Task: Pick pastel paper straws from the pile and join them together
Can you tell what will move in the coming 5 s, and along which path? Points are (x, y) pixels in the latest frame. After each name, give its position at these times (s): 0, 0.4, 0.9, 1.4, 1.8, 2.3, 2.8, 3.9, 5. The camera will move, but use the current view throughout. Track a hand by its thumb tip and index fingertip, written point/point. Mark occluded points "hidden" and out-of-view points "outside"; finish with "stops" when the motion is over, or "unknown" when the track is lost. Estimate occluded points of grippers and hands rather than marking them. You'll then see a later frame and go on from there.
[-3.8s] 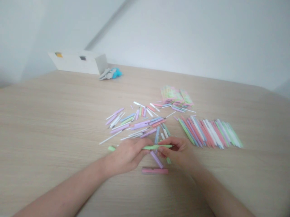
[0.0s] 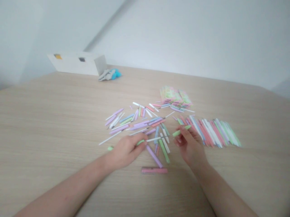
green tapered pen barrel: (182, 130) (175, 138) (175, 134) (176, 137) (158, 150) (164, 151) (166, 152) (188, 132) (165, 144)
green pen grip section: (140, 142) (140, 142) (147, 144) (141, 146) (142, 140) (144, 142) (149, 143) (169, 133) (162, 160)
white ink refill tube: (155, 139) (154, 139) (159, 139) (167, 150) hidden hidden hidden (178, 150) hidden
thin green pen nib insert: hidden hidden hidden (139, 164) (149, 152) hidden hidden (153, 142) (151, 144)
left hand: (145, 143)/(147, 145) (145, 143)/(146, 145) (146, 148)/(156, 143) (146, 136)/(146, 133) (139, 129)/(140, 129) (141, 131)/(142, 132) (145, 133)/(146, 136) (147, 144)/(151, 141) (151, 145)/(156, 143)
right hand: (180, 127)/(179, 131) (170, 135)/(165, 132) (168, 133)/(165, 134) (172, 130)/(169, 137) (152, 152)/(151, 157) (153, 153)/(152, 154) (155, 150)/(152, 144) (179, 127)/(178, 130) (157, 144)/(155, 144)

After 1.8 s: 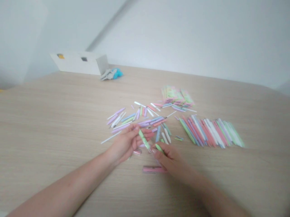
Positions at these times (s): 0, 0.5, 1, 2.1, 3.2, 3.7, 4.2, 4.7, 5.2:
green tapered pen barrel: (159, 149) (166, 150) (168, 151) (191, 131) (167, 144) (166, 142) (187, 131) (183, 132) (180, 133)
green pen grip section: (144, 139) (146, 141) (150, 142) (171, 132) (164, 159) (163, 158) (170, 136) (164, 136) (161, 138)
white ink refill tube: hidden hidden hidden (180, 149) hidden hidden (177, 155) (175, 156) (174, 158)
thin green pen nib insert: (150, 151) hidden hidden (154, 141) (153, 143) (154, 143) (153, 140) (152, 141) (150, 141)
left hand: (141, 128)/(142, 128) (143, 130)/(144, 131) (146, 133)/(148, 135) (149, 143)/(153, 140) (153, 144)/(158, 143) (155, 145)/(156, 145) (154, 142)/(155, 142) stops
right hand: (154, 152)/(152, 156) (155, 152)/(153, 153) (156, 149)/(154, 143) (181, 126)/(180, 130) (159, 143)/(157, 143) (159, 142)/(157, 143) (179, 127)/(177, 130) (175, 129)/(173, 133) (172, 131)/(171, 135)

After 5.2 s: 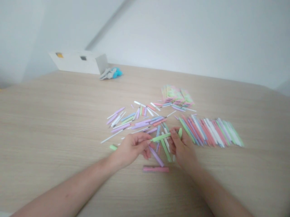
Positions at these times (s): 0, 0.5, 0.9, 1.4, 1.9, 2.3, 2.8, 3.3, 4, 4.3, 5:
green tapered pen barrel: (180, 133) (179, 133) (177, 134) (173, 134) (183, 136) (180, 137) (183, 137) (181, 139) (173, 141) (180, 137) (183, 130)
green pen grip section: (161, 137) (160, 138) (158, 140) (157, 143) (152, 140) (147, 142) (154, 149) (154, 147) (153, 146) (152, 144) (148, 144)
white ink refill tube: (174, 157) (173, 158) (173, 159) (173, 161) (176, 153) (171, 148) (170, 142) (165, 140) (159, 142) (160, 138) (161, 140)
left hand: (155, 142)/(153, 141) (155, 143)/(152, 142) (155, 144)/(152, 142) (156, 151)/(160, 140) (150, 143)/(155, 139) (149, 140)/(151, 143) (156, 153)/(158, 155) (156, 152)/(157, 154) (154, 149)/(156, 152) (153, 147)/(157, 149) (153, 146)/(157, 148)
right hand: (172, 131)/(171, 135) (170, 131)/(169, 135) (167, 131)/(167, 136) (165, 133)/(163, 138) (172, 133)/(169, 133) (173, 130)/(169, 131) (180, 128)/(178, 129) (175, 131)/(173, 132) (165, 138)/(159, 139) (174, 132)/(169, 131) (186, 128)/(182, 129)

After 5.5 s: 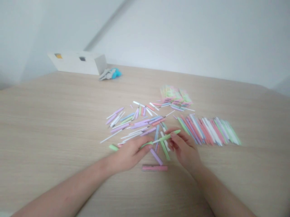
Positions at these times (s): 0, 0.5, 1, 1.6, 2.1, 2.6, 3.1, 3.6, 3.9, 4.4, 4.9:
green tapered pen barrel: (170, 136) (163, 140) (161, 143) (159, 140) (158, 143) (159, 140) (158, 143) (159, 141) (156, 143) (158, 142) (155, 143)
left hand: (151, 146)/(156, 146) (151, 147)/(157, 143) (150, 149)/(155, 143) (148, 145)/(153, 141) stops
right hand: (171, 134)/(167, 134) (161, 141)/(160, 139) (158, 140)/(162, 150) (161, 142)/(160, 140) (160, 139)/(163, 151) (161, 141)/(160, 140) (161, 138)/(165, 151) (160, 143)/(159, 142) (159, 140)/(161, 152) (159, 144)/(156, 142) (159, 142)/(159, 151)

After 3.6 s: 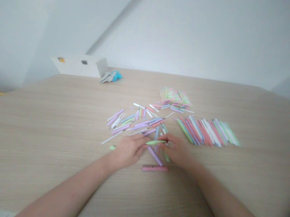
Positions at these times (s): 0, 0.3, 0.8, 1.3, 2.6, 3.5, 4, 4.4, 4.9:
green tapered pen barrel: (159, 142) (156, 144) (158, 143) (155, 144) (160, 139) (165, 133) (186, 133) (187, 134) hidden
green pen grip section: (149, 143) (149, 144) (148, 144) (149, 144) (148, 138) (148, 128) (181, 123) (181, 123) (178, 123)
left hand: (147, 146)/(152, 142) (148, 147)/(153, 142) (147, 146)/(153, 142) (148, 146)/(154, 142) (144, 139)/(148, 139) (142, 135)/(146, 125) (138, 134)/(143, 128) (138, 135)/(143, 130) (138, 135)/(143, 132)
right hand: (160, 144)/(158, 143) (159, 141)/(161, 153) (158, 145)/(156, 143) (158, 143)/(159, 152) (162, 141)/(160, 140) (167, 135)/(166, 134) (190, 129)/(190, 132) (192, 130)/(193, 134) (181, 133)/(179, 133)

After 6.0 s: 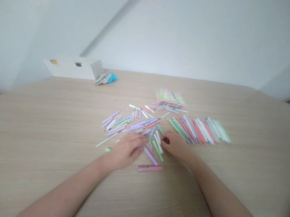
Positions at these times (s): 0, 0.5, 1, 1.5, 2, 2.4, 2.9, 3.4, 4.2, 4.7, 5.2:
green pen cap: (158, 151) (158, 151) (158, 151) (156, 152) (154, 140) (156, 143) (146, 147) (136, 138) (138, 138) (136, 137) (129, 133)
pink pen cap: (150, 168) (150, 168) (150, 168) (150, 168) (148, 162) stops
small green pen nib piece: (159, 139) (149, 141) stops
left hand: (142, 148)/(151, 143) (143, 149)/(150, 146) (146, 153)/(151, 152) (150, 173)/(147, 167) (139, 141)/(141, 144) (135, 136)/(137, 138) (145, 145)/(146, 144) (139, 133)/(141, 138) (141, 134)/(141, 129) (139, 131)/(137, 127) (134, 128)/(133, 125)
right hand: (164, 141)/(163, 142) (164, 138)/(164, 140) (161, 140)/(157, 138) (155, 148)/(157, 148) (155, 146)/(158, 149) (157, 138)/(155, 143) (149, 148)/(146, 148) (161, 139)/(157, 135) (147, 152)/(146, 156) (153, 152)/(148, 149) (161, 133)/(161, 129)

